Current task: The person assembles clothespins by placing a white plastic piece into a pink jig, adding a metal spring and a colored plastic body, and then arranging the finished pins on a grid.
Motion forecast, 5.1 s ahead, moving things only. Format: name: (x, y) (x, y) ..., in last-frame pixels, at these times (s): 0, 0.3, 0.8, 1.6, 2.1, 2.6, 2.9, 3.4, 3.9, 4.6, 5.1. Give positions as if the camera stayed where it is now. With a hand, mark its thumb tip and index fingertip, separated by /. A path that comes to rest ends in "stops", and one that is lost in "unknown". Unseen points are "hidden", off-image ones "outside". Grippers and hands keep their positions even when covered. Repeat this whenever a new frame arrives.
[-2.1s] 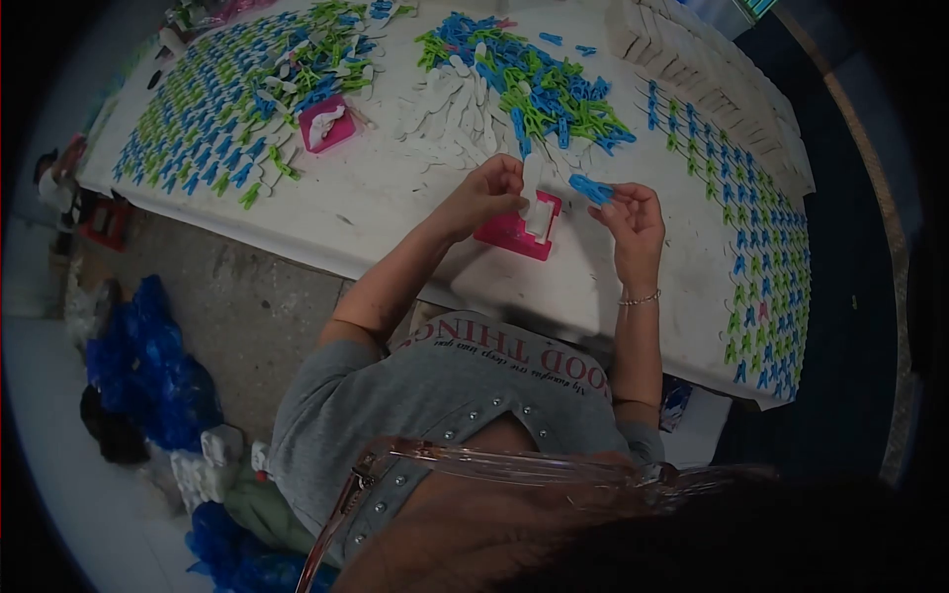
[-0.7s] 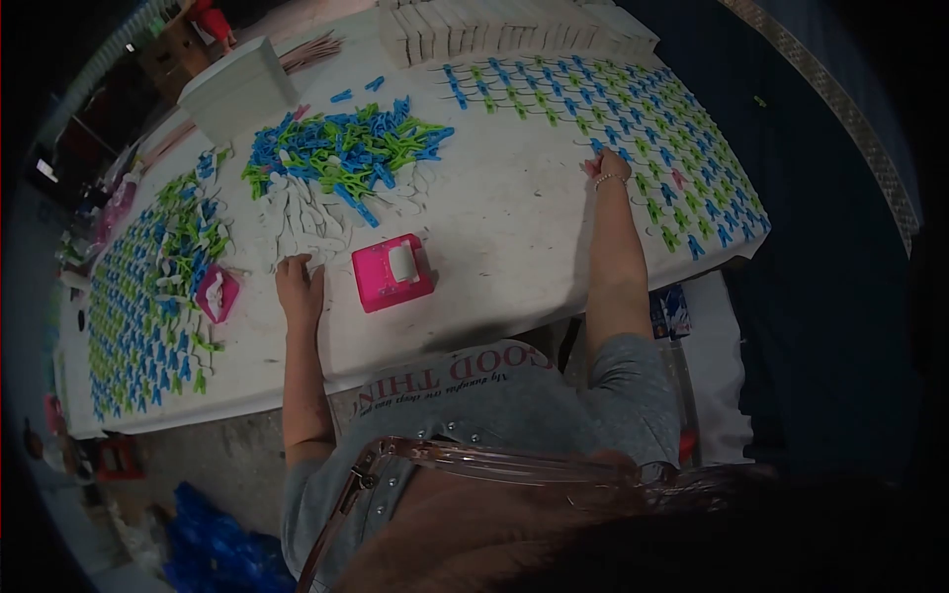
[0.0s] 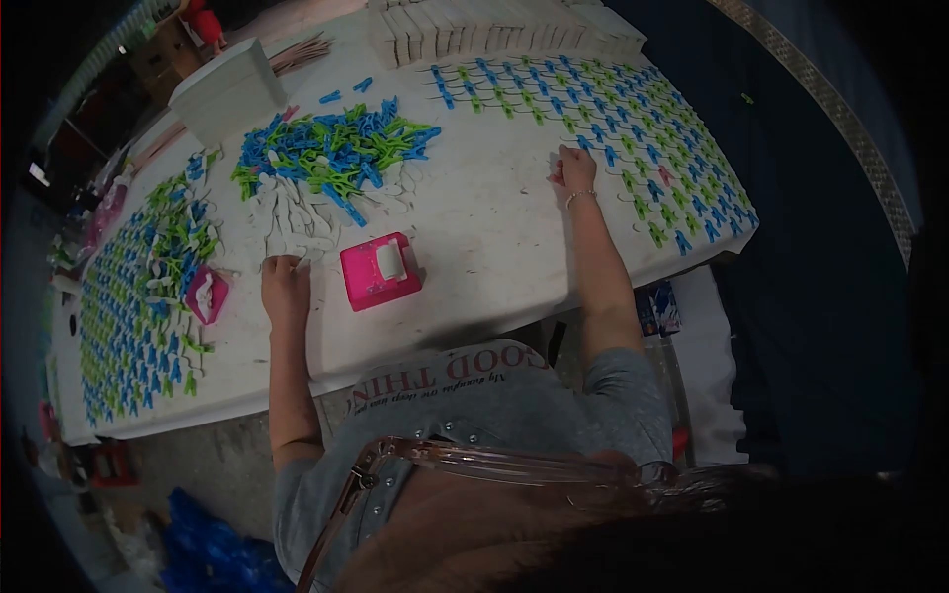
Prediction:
white flat strip: (288, 252) (280, 228) (327, 254) (326, 269) (351, 269) (363, 255) (356, 249) (341, 267) (360, 268) (335, 231) (314, 259)
left hand: (301, 269)/(294, 257) (290, 231)/(284, 219) (340, 241)/(338, 227) (340, 249)/(338, 241) (358, 265)/(356, 256) (376, 260)/(372, 257) (380, 258)/(371, 255) (356, 262)/(351, 243) (371, 269)/(365, 254) (370, 249)/(358, 234) (352, 268)/(337, 246)
right hand: (562, 144)/(558, 156) (452, 172)/(454, 174) (376, 249)/(370, 236) (376, 255)/(370, 248) (402, 254)/(393, 248) (395, 234)/(383, 221) (387, 250)/(383, 222) (394, 257)/(383, 241) (409, 255)/(396, 241) (425, 178)/(421, 162) (416, 180)/(421, 178)

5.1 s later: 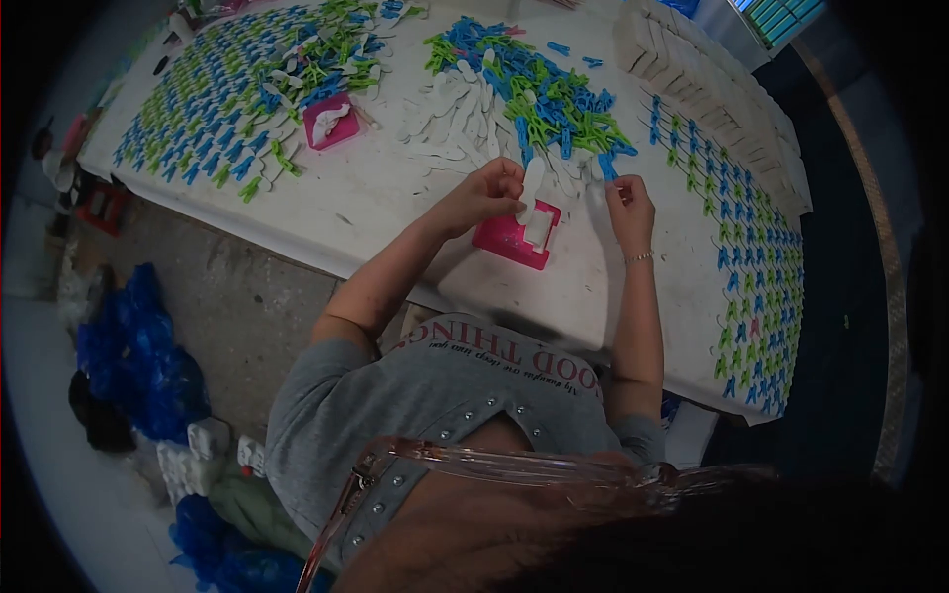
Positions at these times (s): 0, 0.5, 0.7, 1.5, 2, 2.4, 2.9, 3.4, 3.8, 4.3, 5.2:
white flat strip: (531, 188) (564, 213) (565, 215) (710, 225) (711, 222) (708, 222) (708, 222) hidden hidden hidden hidden
blue clothespin: (608, 169) (572, 239) (572, 239) (709, 232) stops
white flat strip: hidden hidden hidden hidden hidden (484, 125) (487, 131) (534, 203) (528, 209) (554, 224) (533, 209)
left hand: (519, 212)/(521, 183) (537, 239)/(545, 211) (536, 237)/(546, 211) (481, 172)/(478, 157) (475, 174)/(474, 160) (493, 160)/(486, 140) (469, 129)/(475, 117) (523, 188)/(528, 183) (510, 201)/(515, 195) (523, 219)/(525, 213) (525, 209)/(535, 190)
right hand: (609, 184)/(612, 186) (580, 253)/(599, 244) (578, 251)/(591, 235) (707, 235)/(707, 236) (705, 229)/(712, 236) (645, 227)/(648, 228) (591, 211)/(591, 200) (552, 223)/(552, 210) (550, 227)/(549, 217) (575, 234)/(575, 222) (545, 229)/(547, 209)

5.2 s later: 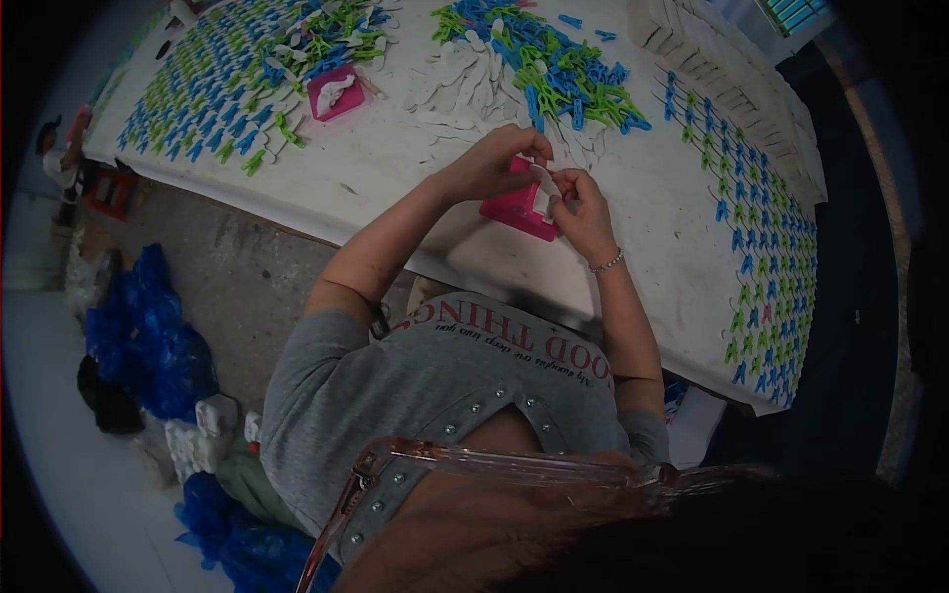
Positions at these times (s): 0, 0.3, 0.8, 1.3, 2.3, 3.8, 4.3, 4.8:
white flat strip: (543, 178) (554, 192) (587, 189) (515, 151) (576, 177) (706, 174) (710, 176) hidden
blue clothespin: hidden hidden hidden (584, 111) (584, 201) (710, 185) stops
white flat strip: hidden hidden hidden hidden hidden (467, 110) (551, 155) (539, 170)
left hand: (534, 177)/(545, 157) (532, 191)/(539, 174) (560, 201)/(567, 187) (516, 169)/(516, 148) (545, 205)/(557, 176) (470, 112)/(468, 107) (539, 134)/(544, 128) (530, 148)/(531, 144)
right hand: (556, 199)/(558, 179) (570, 210)/(572, 189) (594, 193)/(595, 166) (568, 112)/(583, 109) (590, 220)/(599, 199) (699, 177)/(689, 181) (565, 187)/(565, 172) (552, 187)/(553, 175)

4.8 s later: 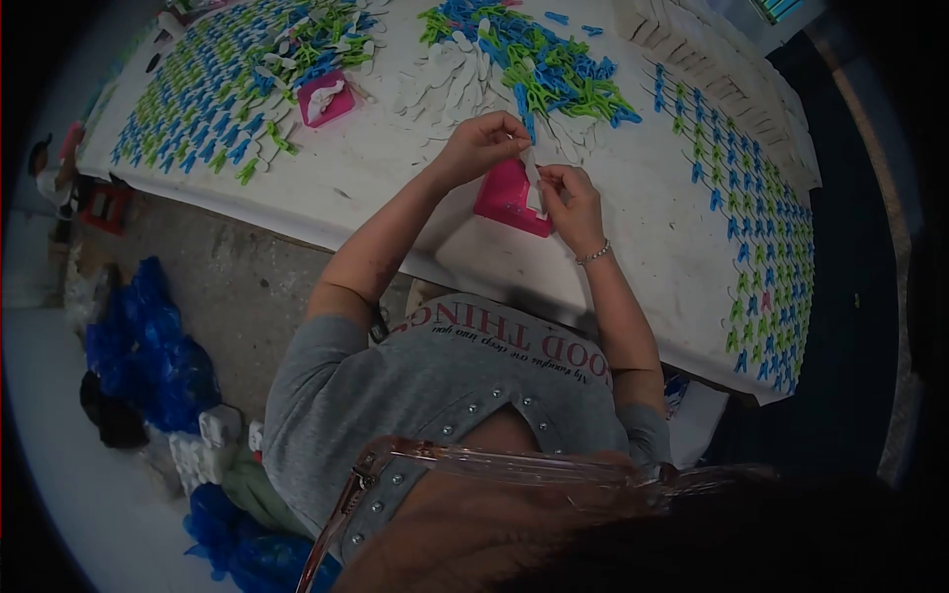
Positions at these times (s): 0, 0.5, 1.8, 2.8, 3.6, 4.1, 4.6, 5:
white flat strip: (531, 166) (546, 186) (540, 182) (513, 144) (527, 158) (544, 163) (655, 146) (675, 136)
blue clothespin: (528, 127) (528, 127) (528, 127) (528, 127) (567, 176) (558, 191) (663, 158) (680, 143)
left hand: (520, 145)/(521, 141) (523, 177)/(524, 171) (525, 179)/(535, 159) (510, 173)/(503, 151) (522, 192)/(519, 159) (525, 201)/(531, 166) (469, 140)/(470, 117) (473, 144)/(468, 127)
right hand: (544, 183)/(545, 171) (566, 202)/(562, 189) (553, 199)/(555, 178) (549, 137)/(552, 130) (584, 193)/(596, 173) (578, 194)/(581, 180) (662, 163)/(664, 164) (679, 148)/(681, 150)

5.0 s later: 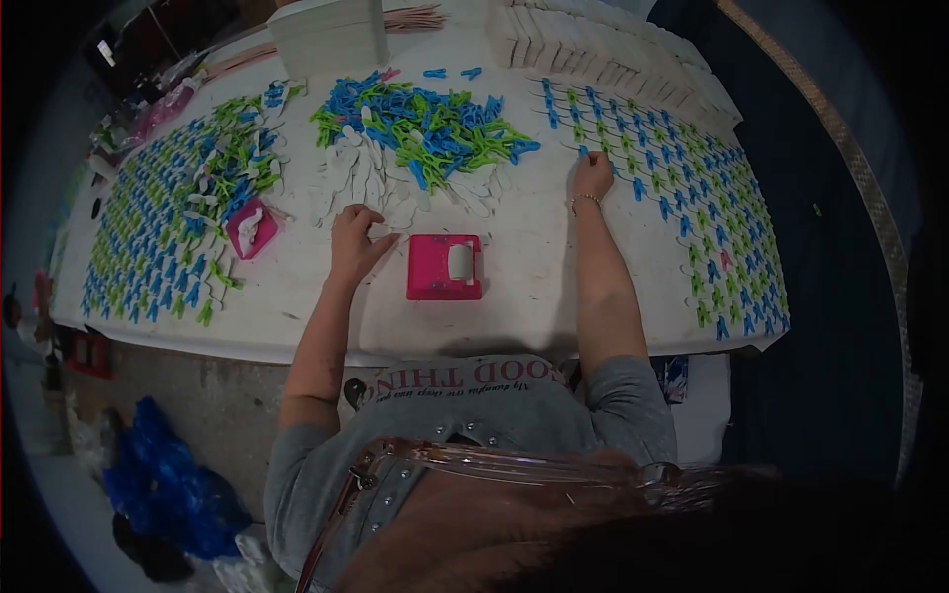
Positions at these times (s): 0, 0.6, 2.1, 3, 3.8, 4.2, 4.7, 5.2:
white flat strip: hidden (356, 197) (455, 258) (449, 242) (462, 256) (449, 231) (355, 196) (347, 201)
left hand: (388, 235)/(377, 221) (376, 206)/(368, 207) (431, 256)/(432, 250) (444, 250)/(442, 231) (442, 260)/(442, 245) (455, 245)/(450, 226) (379, 215)/(361, 203) (378, 224)/(360, 209)
right hand: (584, 156)/(587, 157) (556, 181)/(565, 178) (484, 262)/(478, 252) (459, 254)/(459, 230) (489, 259)/(481, 238) (486, 223)/(476, 194) (428, 179)/(435, 165) (437, 182)/(440, 168)

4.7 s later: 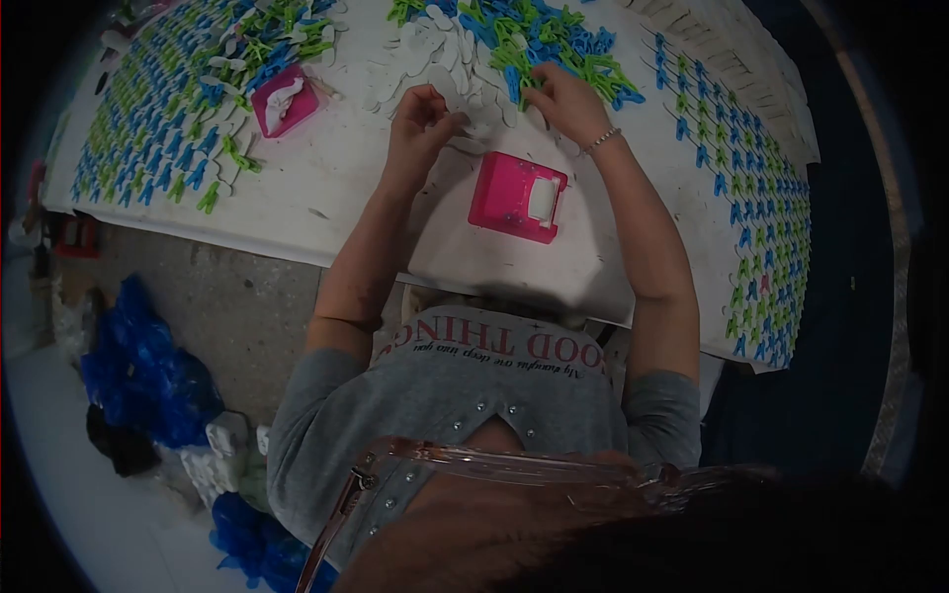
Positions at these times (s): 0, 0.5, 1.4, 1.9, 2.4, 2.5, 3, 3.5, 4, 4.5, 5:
white flat strip: (445, 89) (438, 94) (522, 174) (603, 239) (613, 248) (617, 240) (666, 102) (658, 95) (666, 99) hidden hidden
green clothespin: (528, 92) (530, 98) (632, 231) (634, 266) (615, 262) (618, 255) (668, 111) stops
white flat strip: hidden hidden hidden hidden hidden hidden (455, 143) (460, 143) (474, 150) hidden hidden
left hand: (462, 119)/(443, 98) (463, 130)/(441, 106) (511, 206)/(509, 168) (571, 255)/(579, 218) (570, 259)/(587, 225) (576, 258)/(591, 220) (465, 147)/(459, 133) (469, 148)/(462, 137) (487, 175)/(481, 136) unknown
right hand: (526, 93)/(535, 80) (532, 99)/(540, 85) (628, 219)/(630, 227) (637, 273)/(645, 244) (613, 273)/(621, 248) (620, 263)/(627, 244) (669, 114)/(660, 113) (657, 98)/(655, 104) (635, 152)/(630, 153) (533, 257)/(543, 232) (530, 258)/(541, 230)

